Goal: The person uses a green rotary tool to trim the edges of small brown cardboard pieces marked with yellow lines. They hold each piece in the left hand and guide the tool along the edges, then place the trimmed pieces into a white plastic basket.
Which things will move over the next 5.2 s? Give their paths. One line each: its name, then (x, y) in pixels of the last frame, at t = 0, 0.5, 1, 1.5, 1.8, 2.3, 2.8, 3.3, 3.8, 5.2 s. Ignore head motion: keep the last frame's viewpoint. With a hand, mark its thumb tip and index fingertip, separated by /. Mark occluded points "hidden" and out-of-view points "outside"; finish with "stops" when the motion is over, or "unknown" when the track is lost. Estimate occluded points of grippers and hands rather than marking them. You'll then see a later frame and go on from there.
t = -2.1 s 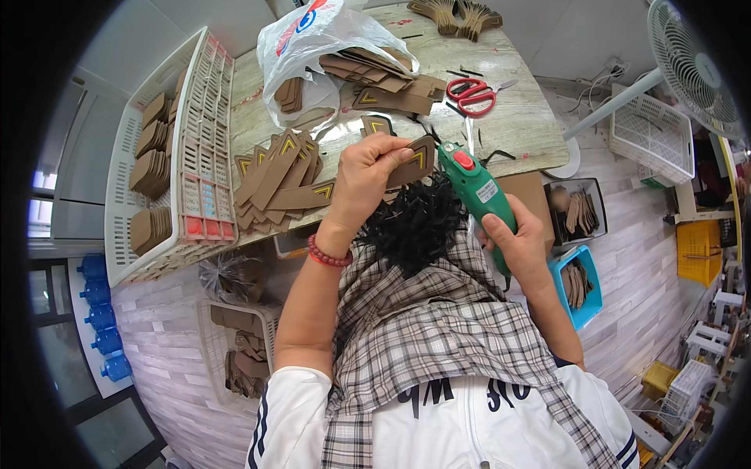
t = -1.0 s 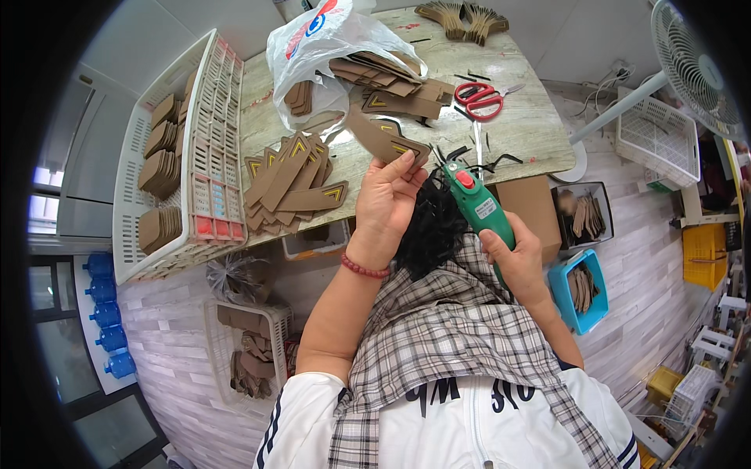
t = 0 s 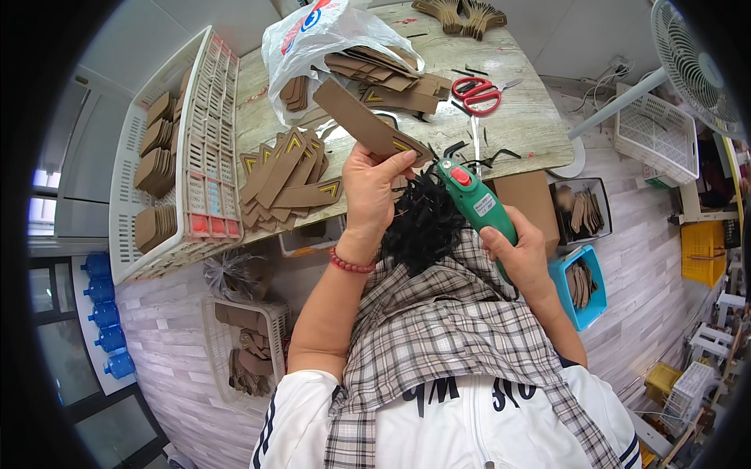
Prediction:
green electric trimming tool: (478, 202) (459, 200) (470, 198) (468, 182) (475, 184) (481, 184) (478, 190) (479, 189) (483, 186) (474, 202)
brown piece with yellow chevron: (368, 123) (350, 121) (279, 171) stops
brown piece with yellow chevron: (386, 122) (386, 122) (390, 150) (398, 134) (424, 148) (434, 166) (407, 155) (412, 161) (381, 147) (373, 121)
left hand: (408, 153)/(401, 140) (381, 153)/(371, 140) (392, 130)/(369, 124) (376, 111)/(373, 109) (401, 122)/(398, 123) (417, 139)/(416, 137) (402, 137)/(405, 131) (412, 149)/(415, 142) (376, 127)/(375, 123) (408, 159)/(406, 150)
right hand: (481, 231)/(484, 214) (465, 230)/(470, 211) (475, 224)/(478, 213) (469, 209)/(473, 198) (476, 207)/(478, 200) (483, 207)/(483, 201) (481, 217)/(483, 203) (482, 216)/(482, 202) (487, 214)/(488, 200) (479, 228)/(482, 214)

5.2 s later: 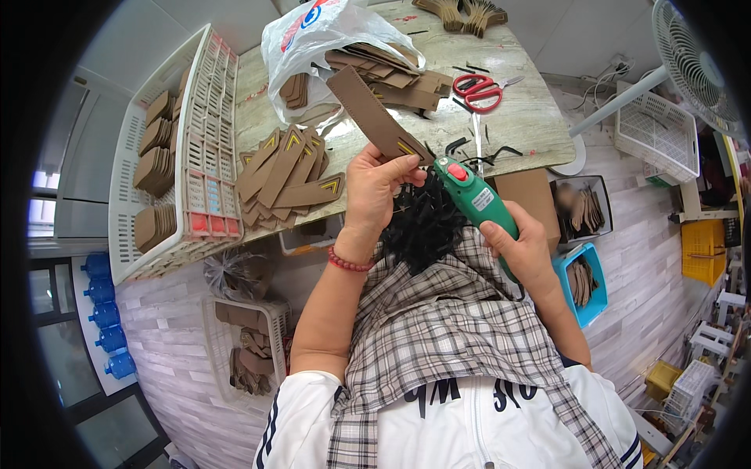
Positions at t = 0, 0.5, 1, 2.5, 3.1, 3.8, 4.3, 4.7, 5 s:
green electric trimming tool: (476, 199) (474, 201) (469, 193) (467, 185) (476, 183) (479, 186) (483, 187) stops
brown piece with yellow chevron: (375, 117) (382, 116) (383, 119) (292, 158) (292, 158) (292, 158) (292, 158) (292, 158) hidden
brown piece with yellow chevron: hidden hidden hidden (408, 145) (429, 166) (409, 154) (413, 172) (395, 171) (308, 146)
left hand: (410, 155)/(408, 146) (410, 158)/(410, 149) (414, 162)/(415, 152) (386, 122)/(386, 122) (414, 140)/(414, 141) (406, 139)/(413, 134) (414, 156)/(417, 153) (402, 158)/(401, 154) (314, 129)/(307, 123)
right hand: (482, 225)/(484, 211) (479, 229)/(485, 211) (474, 222)/(479, 208) (471, 211)/(474, 201) (479, 207)/(480, 197) (482, 214)/(482, 199) stops

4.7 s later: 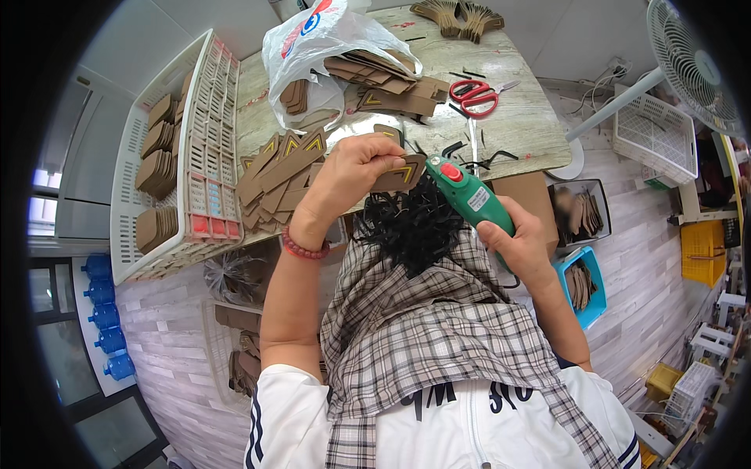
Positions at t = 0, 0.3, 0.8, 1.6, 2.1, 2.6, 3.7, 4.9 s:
brown piece with yellow chevron: (390, 175) (306, 148) (282, 172) stops
brown piece with yellow chevron: (387, 134) (387, 134) (386, 139) (417, 154) (420, 163) (405, 151) (415, 157) (420, 179)
left hand: (398, 163)/(397, 158) (313, 135)/(306, 128) (383, 129)/(380, 126) (397, 128)/(394, 131) (407, 139)/(405, 138) (401, 132)/(406, 125) (405, 140)/(388, 131) (413, 155)/(400, 145)
right hand: (478, 224)/(481, 205) (480, 220)/(481, 207) (475, 213)/(478, 207) (472, 213)/(475, 205) (480, 207)/(479, 198) (479, 215)/(480, 202) (471, 217)/(473, 205) (468, 213)/(471, 202)

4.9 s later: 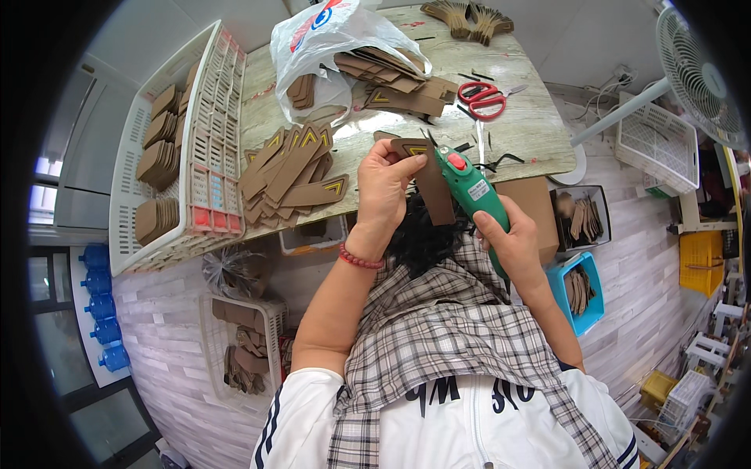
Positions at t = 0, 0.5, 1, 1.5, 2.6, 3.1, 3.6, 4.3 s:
green electric trimming tool: (473, 190) (476, 191) (474, 194) (479, 191) (484, 191) (489, 187) stops
brown piece with yellow chevron: (431, 179) (321, 148) (344, 164) stops
brown piece with yellow chevron: (384, 137) (384, 137) (402, 146) (432, 153) (417, 142) (422, 164) (298, 163) hidden
left hand: (422, 155)/(409, 144) (382, 144)/(357, 140) (388, 128)/(390, 127) (414, 132)/(409, 134) (406, 132)/(412, 124) (422, 151)/(424, 143) (357, 100)/(350, 99) (365, 58)/(358, 65)
right hand: (475, 215)/(477, 204) (478, 215)/(480, 207) (476, 216)/(479, 209) (481, 213)/(481, 207) (486, 216)/(486, 204) (492, 214)/(491, 201) (492, 214)/(492, 206) (495, 207)/(494, 205)

